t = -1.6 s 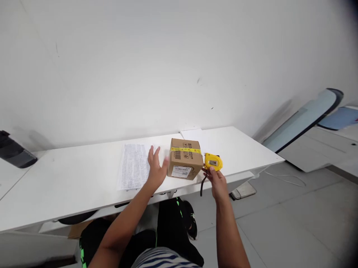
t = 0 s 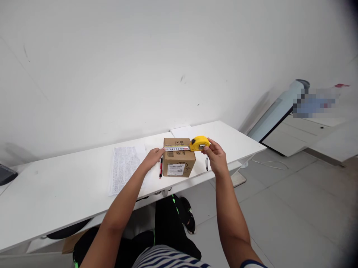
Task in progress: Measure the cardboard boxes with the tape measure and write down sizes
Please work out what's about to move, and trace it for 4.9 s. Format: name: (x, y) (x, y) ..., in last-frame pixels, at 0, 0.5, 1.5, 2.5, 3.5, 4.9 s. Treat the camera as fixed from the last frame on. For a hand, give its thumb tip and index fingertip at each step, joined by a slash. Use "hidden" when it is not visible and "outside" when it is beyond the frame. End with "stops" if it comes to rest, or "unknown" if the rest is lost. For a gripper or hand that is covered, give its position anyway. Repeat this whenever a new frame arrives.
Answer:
yellow tape measure: (200, 144) (203, 142) (131, 170) (123, 169) (128, 165) (129, 166)
red and black pen: (161, 167) (161, 167) (160, 164) (152, 183) stops
left hand: (165, 148)/(160, 155) (166, 150)/(163, 156) (134, 165)/(129, 168) (130, 167)/(118, 165) (127, 167)/(123, 159) (127, 167)/(128, 159)
right hand: (205, 147)/(207, 139) (208, 145)/(210, 137) (160, 165)/(162, 160) (143, 176)/(143, 184) (142, 182)/(148, 189) (144, 180)/(150, 187)

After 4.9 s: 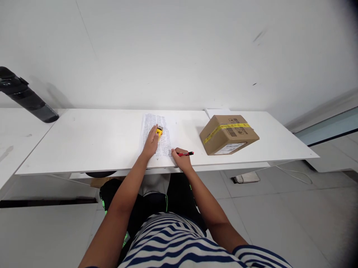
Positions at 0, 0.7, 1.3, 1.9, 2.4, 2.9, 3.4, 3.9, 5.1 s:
cardboard box with yellow tape: (228, 135) (228, 135) (228, 135) (228, 135) (228, 135) (228, 135) (228, 135) (233, 129) (265, 143)
yellow tape measure: (159, 132) (157, 133) (161, 134) (161, 131) (158, 135) (209, 151) (222, 159) (234, 169) (268, 171)
red and black pen: (183, 154) (185, 157) (177, 151) (178, 138) (173, 137) (187, 131) stops
left hand: (158, 133)/(158, 125) (160, 134)/(158, 127) (161, 137)/(162, 129) (160, 134)/(159, 127) (164, 137)/(156, 130) (217, 152)/(202, 149) (230, 167)/(222, 149) (235, 139)/(233, 121) (211, 119)/(198, 132)
right hand: (172, 149)/(178, 157) (173, 148)/(175, 156) (180, 149)/(179, 144) (180, 144)/(185, 138) (176, 144)/(178, 137) (215, 162)/(209, 146) (227, 169)/(222, 157) (249, 179)/(223, 164) (266, 172)/(258, 164)

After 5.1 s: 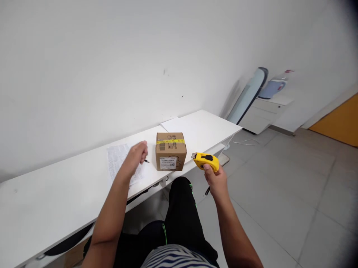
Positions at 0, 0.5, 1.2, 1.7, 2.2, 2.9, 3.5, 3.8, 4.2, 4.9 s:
cardboard box with yellow tape: (171, 151) (171, 151) (171, 151) (171, 151) (171, 151) (171, 151) (171, 151) (179, 148) (162, 151) (169, 152)
yellow tape measure: (206, 162) (207, 156) (201, 140) (210, 146) (201, 163) (184, 160) (194, 164) (201, 168) (204, 157) (180, 166)
left hand: (150, 142)/(147, 154) (156, 141)/(152, 151) (167, 144)/(160, 150) (156, 131)/(154, 140) (190, 152)/(178, 158) (175, 130)/(171, 134) (190, 145)/(184, 151) (183, 155)/(179, 141) (161, 161)/(148, 146) (173, 169)/(168, 172)
right hand: (203, 163)/(201, 158) (203, 160)/(208, 154) (196, 143)/(205, 144) (201, 145)/(213, 142) (189, 170)/(204, 157) (176, 162)/(185, 149) (182, 165)/(195, 154) (190, 168)/(195, 164) (193, 159)/(202, 155) (181, 179)/(175, 163)

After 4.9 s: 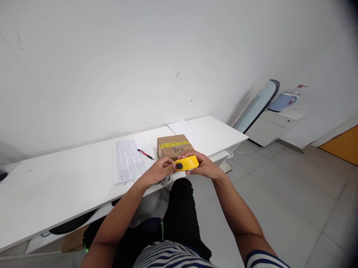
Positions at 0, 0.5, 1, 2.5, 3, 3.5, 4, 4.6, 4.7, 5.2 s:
yellow tape measure: (186, 163) (208, 138) (197, 136) (127, 191) (120, 157) stops
paper sheet with handwriting: (129, 161) (129, 161) (129, 161) (131, 194) (122, 179) stops
left hand: (180, 165)/(174, 169) (158, 142)/(151, 148) (162, 142)/(154, 150) (133, 182)/(130, 178) (126, 156)/(119, 153) stops
right hand: (186, 175)/(182, 160) (207, 143)/(205, 136) (196, 144)/(196, 135) (144, 159)/(143, 158) (138, 150)/(138, 157) (135, 155)/(140, 159) (136, 155)/(140, 159) (137, 154)/(142, 158) stops

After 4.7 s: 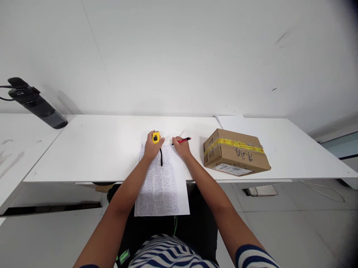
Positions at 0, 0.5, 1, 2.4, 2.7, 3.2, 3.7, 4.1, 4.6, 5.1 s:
yellow tape measure: (156, 137) (156, 137) (156, 137) (180, 210) (162, 217) (208, 206) (309, 163) (289, 150) (260, 167) (250, 163)
red and black pen: (182, 141) (183, 141) (183, 141) (163, 139) stops
left hand: (163, 138)/(155, 131) (163, 138)/(155, 131) (163, 138)/(156, 131) (187, 218)/(184, 197) (153, 209)/(159, 197) (199, 189)/(204, 193) (213, 135)/(201, 140) (227, 140)/(213, 143) (241, 109)/(231, 115) (241, 122)/(228, 129)
right hand: (173, 138)/(178, 145) (174, 138)/(179, 144) (175, 138)/(179, 145) (187, 213)/(178, 202) (168, 230)/(169, 197) (204, 226)/(211, 197) (338, 171)/(305, 150) (313, 153)/(291, 139) (256, 173)/(266, 162) (244, 162)/(257, 152)

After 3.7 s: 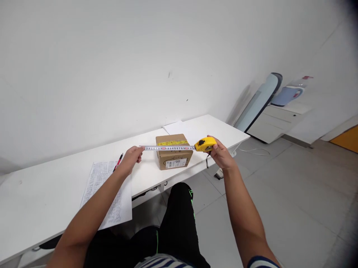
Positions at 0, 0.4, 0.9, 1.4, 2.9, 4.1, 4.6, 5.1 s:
yellow tape measure: (206, 144) (198, 140) (181, 159) (178, 158) (153, 179) (155, 164) (86, 210) (95, 164)
left hand: (146, 148)/(141, 154) (163, 147)/(156, 153) (162, 124)/(161, 129) (169, 132)/(166, 139) (142, 170)/(140, 182) (127, 169)/(124, 181) (71, 208)/(85, 203) (93, 162)/(91, 162)
right hand: (213, 144)/(204, 137) (203, 138)/(198, 133) (178, 164)/(185, 153) (173, 159)/(180, 149) (149, 185)/(152, 169) (152, 169)/(157, 155) (92, 203)/(87, 189) (127, 160)/(127, 160)

